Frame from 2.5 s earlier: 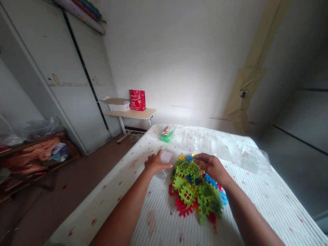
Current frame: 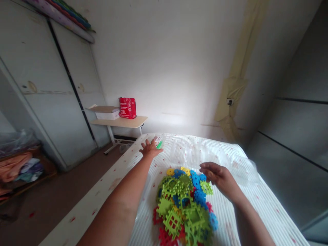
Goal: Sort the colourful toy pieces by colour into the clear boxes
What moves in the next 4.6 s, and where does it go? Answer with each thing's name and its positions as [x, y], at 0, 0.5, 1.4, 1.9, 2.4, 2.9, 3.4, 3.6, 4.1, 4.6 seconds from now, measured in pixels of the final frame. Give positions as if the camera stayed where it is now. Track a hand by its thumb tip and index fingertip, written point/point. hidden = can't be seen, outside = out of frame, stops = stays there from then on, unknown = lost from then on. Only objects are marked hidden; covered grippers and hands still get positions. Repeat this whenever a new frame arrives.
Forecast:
clear plastic lid with label: [157, 140] [155, 142] [178, 173] [170, 174] [173, 177] [200, 172] [202, 180] [202, 181] [203, 179] [204, 178]
clear plastic box: [158, 145] [156, 148] [175, 181] [165, 178] [165, 177] [168, 178] [173, 182] [174, 183] [176, 180] [166, 178]
bunch of green toy gears: [159, 146] [157, 148] [174, 183] [161, 178] [164, 176] [168, 176] [178, 187] [182, 193] [189, 203] [189, 203]
left hand: [163, 150]/[154, 140] [156, 149]/[154, 144] [156, 169]/[158, 159] [165, 182]/[167, 170] [163, 182]/[165, 174] [170, 184]/[168, 171] [176, 191]/[168, 168] [176, 193]/[168, 168] [175, 199]/[167, 169] [170, 188]/[157, 165]
right hand: [203, 169]/[200, 168] [204, 168]/[201, 168] [201, 190]/[199, 187] [181, 201]/[181, 196] [190, 200]/[184, 196] [224, 174]/[222, 176] [218, 175]/[218, 180] stops

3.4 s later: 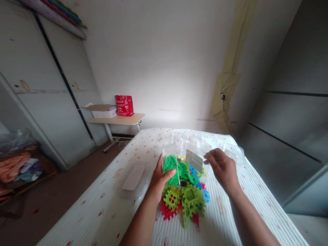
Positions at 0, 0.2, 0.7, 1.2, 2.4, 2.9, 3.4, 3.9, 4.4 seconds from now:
clear plastic lid with label: [195, 160] [195, 161] [196, 160] [197, 159] [203, 156] [202, 158] [202, 158] [192, 162] [156, 192]
clear plastic box: [171, 165] [172, 166] [173, 163] [165, 162] [151, 147] [156, 146] [160, 145] stops
bunch of green toy gears: [175, 170] [179, 174] [187, 182] stops
left hand: [174, 170]/[166, 153] [174, 172]/[166, 153] [173, 176]/[165, 154] [168, 168]/[156, 152] [150, 141]/[149, 142] unknown
right hand: [208, 154]/[208, 160] [208, 154]/[208, 159] [207, 156]/[207, 159] [209, 155]/[209, 159] [216, 153]/[216, 156] [215, 154]/[216, 156] [213, 154]/[213, 156] [210, 152]/[210, 156] [175, 168]/[175, 173]

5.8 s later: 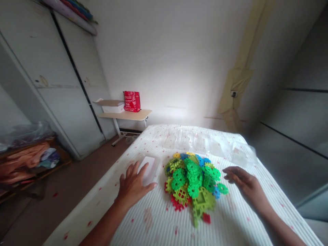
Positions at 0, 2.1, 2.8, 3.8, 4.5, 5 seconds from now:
clear plastic box: [244, 154] [237, 150] [237, 147] [245, 151] stops
left hand: [151, 183]/[146, 165] [194, 165]/[199, 156] [211, 154]/[216, 150] [187, 148]/[193, 142] [191, 151]/[199, 142] [174, 142]/[176, 137]
right hand: [229, 172]/[225, 173] [252, 159]/[245, 154] [237, 155]/[228, 151] [231, 163]/[221, 155] [228, 164]/[220, 160] [229, 169]/[221, 165]

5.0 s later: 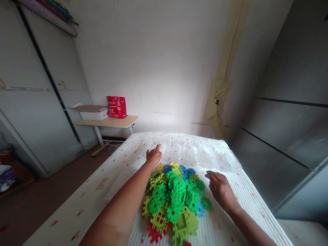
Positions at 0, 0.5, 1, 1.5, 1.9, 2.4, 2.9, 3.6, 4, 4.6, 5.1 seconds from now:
bunch of green toy gears: [177, 193] [177, 193] [177, 193] [177, 193] [177, 193] [177, 193] [177, 191] [174, 181] [174, 183] hidden hidden
heap of colourful toy pieces: [173, 202] [173, 202] [173, 202] [173, 202] [173, 202] [174, 203] [174, 202] [172, 200] [175, 205] [181, 210] [183, 214]
left hand: [158, 152]/[160, 146] [162, 152]/[164, 146] [160, 151]/[164, 143] [154, 188]/[162, 180] [154, 209]/[152, 191] [164, 235]/[159, 191] unknown
right hand: [213, 182]/[205, 176] [213, 184]/[204, 179] [205, 182]/[197, 174] outside outside/[210, 209] [193, 225]/[189, 188] [179, 218]/[183, 185] [187, 194]/[179, 181] [190, 191]/[184, 184] [192, 187]/[190, 173] [200, 190]/[198, 182]

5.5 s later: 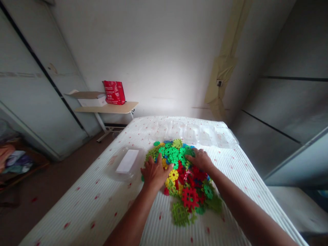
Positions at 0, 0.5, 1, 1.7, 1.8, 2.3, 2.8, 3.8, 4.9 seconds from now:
left hand: [171, 163]/[160, 155] [177, 176]/[169, 155] [179, 170]/[174, 151] [184, 157]/[183, 144] [185, 157]/[185, 147] [180, 170]/[189, 166] [185, 163]/[190, 159] [192, 194]/[201, 189] [170, 149]/[168, 147]

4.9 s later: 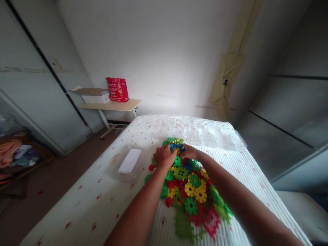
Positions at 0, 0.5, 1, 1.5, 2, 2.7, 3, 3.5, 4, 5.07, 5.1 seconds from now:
heap of colourful toy pieces: [187, 180] [187, 179] [190, 180] [193, 183] [191, 188] [187, 186] [186, 183] [186, 184] [189, 186] [194, 194] [194, 194]
left hand: [173, 150]/[171, 148] [179, 151]/[178, 143] [188, 150]/[187, 141] [192, 162]/[196, 157] [181, 176]/[186, 177] [165, 145]/[164, 143] [168, 143]/[168, 143] [175, 143]/[173, 141] [180, 141]/[179, 139] [183, 174]/[187, 177] [182, 174]/[186, 177]
right hand: [182, 158]/[178, 152] [183, 160]/[176, 146] [193, 155]/[193, 143] [207, 161]/[209, 156] [201, 171]/[202, 165] [187, 150]/[183, 145] [179, 148]/[180, 140] [177, 153]/[176, 139] [182, 152]/[183, 134] [215, 171]/[217, 166] [215, 171]/[217, 166]

